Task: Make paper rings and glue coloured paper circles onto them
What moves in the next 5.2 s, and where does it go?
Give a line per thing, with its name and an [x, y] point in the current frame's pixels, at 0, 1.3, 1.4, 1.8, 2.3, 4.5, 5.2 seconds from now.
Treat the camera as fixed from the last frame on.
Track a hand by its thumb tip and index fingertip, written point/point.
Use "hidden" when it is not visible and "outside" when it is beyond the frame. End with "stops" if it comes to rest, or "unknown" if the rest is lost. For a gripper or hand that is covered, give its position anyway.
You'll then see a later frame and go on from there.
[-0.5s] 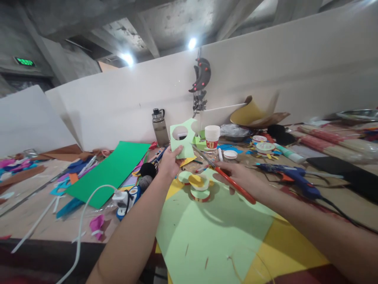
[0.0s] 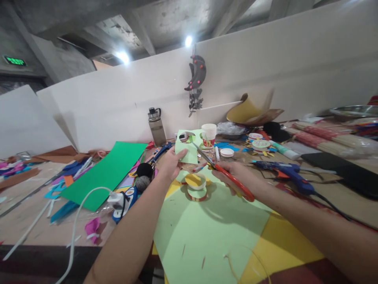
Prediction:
scissors with red and yellow handles: [222, 171] [242, 197] stops
small light green paper piece: [187, 153] [178, 153] [175, 151] [167, 150] [167, 151] [169, 152] [179, 165]
light green paper scrap with round hole: [190, 136] [205, 161] [205, 161] [199, 162] [200, 138] [194, 143] [194, 143]
yellow paper with glued ring: [189, 167] [189, 167] [189, 167] [189, 167] [189, 167] [189, 167] [210, 144]
left hand: [188, 149]/[186, 145] [179, 148]/[176, 147] [175, 147]/[173, 146] [164, 147]/[161, 147] [167, 147]/[163, 148] [165, 147]/[163, 147] [176, 158]/[172, 154]
right hand: [213, 172]/[211, 175] [239, 199]/[241, 194] [231, 186]/[232, 183] [206, 159]/[194, 152] [211, 144]/[211, 147] [182, 150]/[185, 146] [220, 141]/[221, 142]

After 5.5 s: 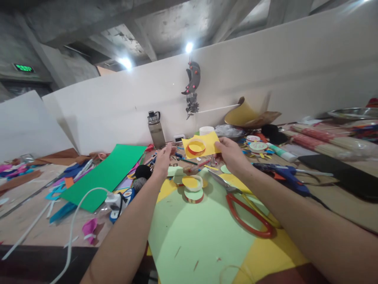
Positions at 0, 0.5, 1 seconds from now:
yellow paper with glued ring: [201, 146] [190, 144] [175, 143]
left hand: [172, 144]/[175, 149] [181, 146]/[182, 147] [173, 144]/[174, 146]

